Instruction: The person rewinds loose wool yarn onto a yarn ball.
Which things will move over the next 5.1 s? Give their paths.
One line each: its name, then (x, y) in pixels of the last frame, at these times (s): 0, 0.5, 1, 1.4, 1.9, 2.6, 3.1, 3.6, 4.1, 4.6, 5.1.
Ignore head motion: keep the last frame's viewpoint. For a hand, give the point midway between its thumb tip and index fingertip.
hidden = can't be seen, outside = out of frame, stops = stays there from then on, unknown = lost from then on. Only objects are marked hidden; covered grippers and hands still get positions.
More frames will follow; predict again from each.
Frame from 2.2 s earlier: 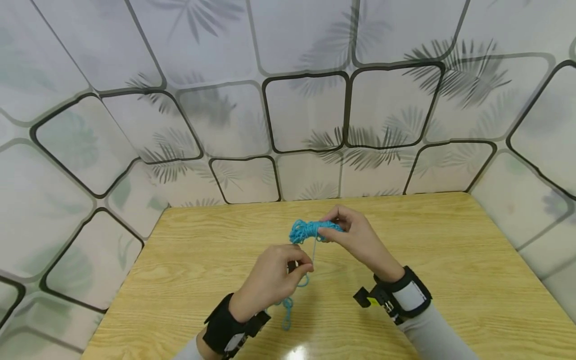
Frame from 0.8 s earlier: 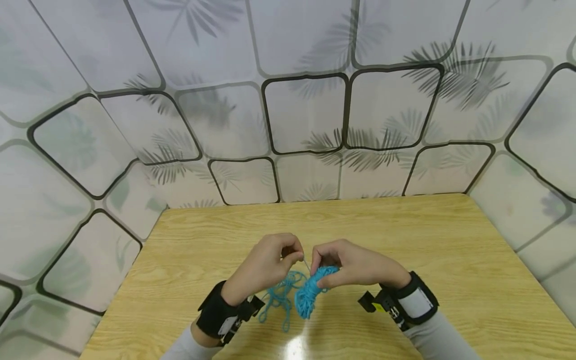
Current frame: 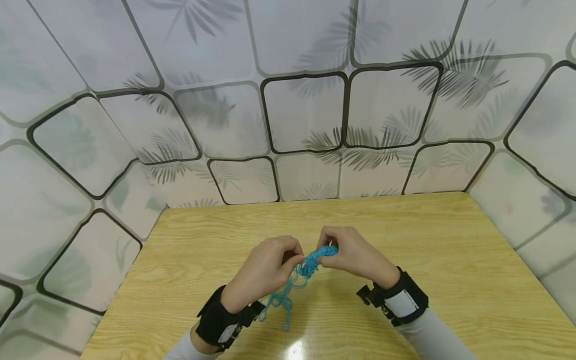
blue wool yarn ball with loose tail: (317, 257) (319, 235) (316, 230) (311, 252) (313, 279) (317, 256) (315, 233) (315, 229) (311, 263) (314, 276) (316, 259)
left hand: (303, 261) (306, 265) (312, 270) (306, 262) (301, 253) (301, 263) (305, 266) (309, 262) (305, 252) (300, 253) (302, 262)
right hand: (318, 255) (321, 233) (320, 227) (315, 248) (315, 274) (317, 254) (318, 231) (321, 226) (315, 256) (315, 270) (316, 258)

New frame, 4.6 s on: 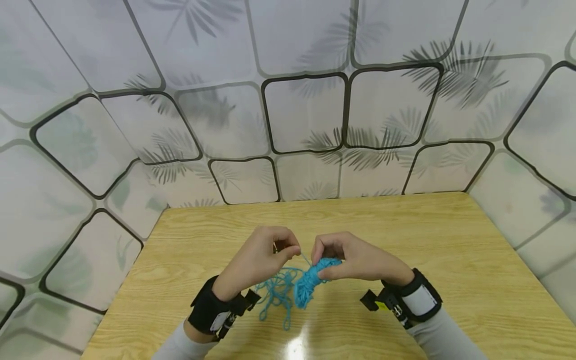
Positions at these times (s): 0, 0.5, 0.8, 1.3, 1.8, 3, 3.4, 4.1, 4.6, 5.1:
blue wool yarn ball with loose tail: (314, 276) (316, 258) (319, 244) (321, 225) (316, 238) (320, 269) (319, 241) (317, 228) (314, 256) (316, 283)
left hand: (300, 253) (302, 261) (305, 266) (310, 274) (306, 267) (302, 262) (308, 269) (312, 273) (308, 267) (303, 261)
right hand: (315, 270) (317, 258) (319, 244) (325, 224) (322, 233) (321, 264) (321, 240) (323, 227) (319, 248) (317, 272)

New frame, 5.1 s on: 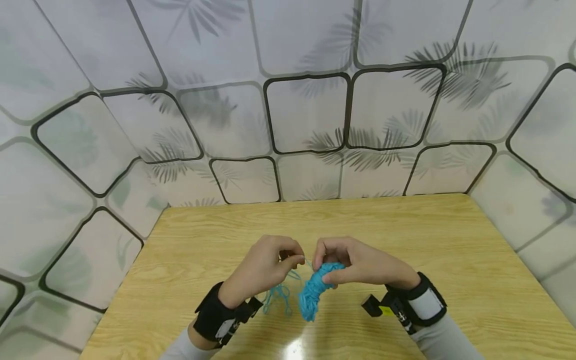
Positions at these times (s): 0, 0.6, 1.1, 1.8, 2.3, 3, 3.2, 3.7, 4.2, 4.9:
blue wool yarn ball with loose tail: (317, 284) (319, 283) (321, 264) (320, 233) (318, 250) (321, 288) (321, 285) (322, 269) (319, 239) (316, 241)
left hand: (304, 262) (304, 265) (306, 271) (314, 282) (311, 275) (305, 262) (304, 263) (303, 265) (307, 268) (316, 269)
right hand: (318, 273) (321, 277) (324, 259) (325, 230) (324, 243) (322, 281) (322, 280) (323, 264) (322, 236) (325, 236)

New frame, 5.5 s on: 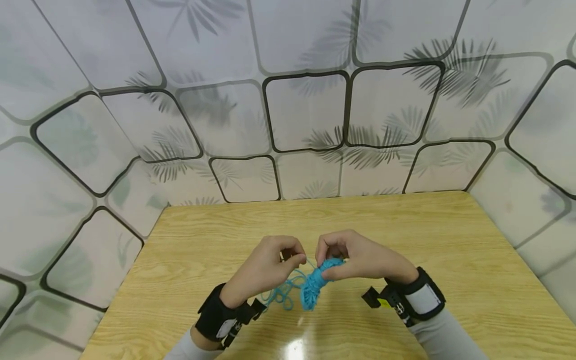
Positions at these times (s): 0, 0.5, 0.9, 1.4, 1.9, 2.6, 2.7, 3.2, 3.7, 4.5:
blue wool yarn ball with loose tail: (319, 277) (319, 270) (318, 256) (317, 239) (314, 230) (311, 254) (311, 260) (316, 263) (317, 250) (316, 228)
right hand: (320, 271) (320, 268) (319, 255) (318, 239) (319, 228) (318, 248) (318, 254) (314, 259) (313, 253) (319, 228)

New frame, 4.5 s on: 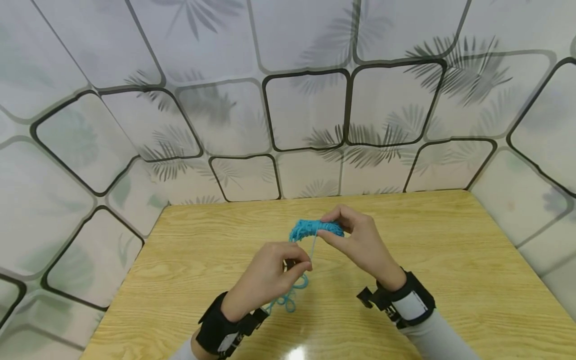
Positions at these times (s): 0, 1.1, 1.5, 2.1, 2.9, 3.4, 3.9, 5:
blue wool yarn ball with loose tail: (316, 228) (315, 272) (318, 270) (320, 244) (313, 233) (312, 260) (314, 256) (313, 238)
left hand: (312, 268) (305, 256) (304, 259) (308, 264) (311, 262) (304, 256) (300, 252) (298, 244)
right hand: (320, 228) (316, 269) (315, 271) (319, 245) (323, 233) (314, 255) (310, 254) (309, 238)

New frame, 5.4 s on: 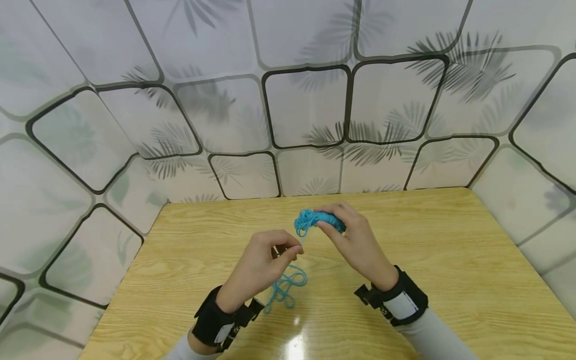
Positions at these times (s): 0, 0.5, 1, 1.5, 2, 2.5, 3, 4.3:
blue wool yarn ball with loose tail: (320, 219) (313, 233) (313, 245) (317, 231) (322, 219) (317, 225) (313, 264) (323, 230)
left hand: (303, 251) (298, 244) (297, 239) (306, 253) (312, 260) (316, 259) (306, 247) (311, 258)
right hand: (315, 218) (312, 230) (306, 247) (312, 231) (319, 218) (319, 222) (312, 262) (317, 230)

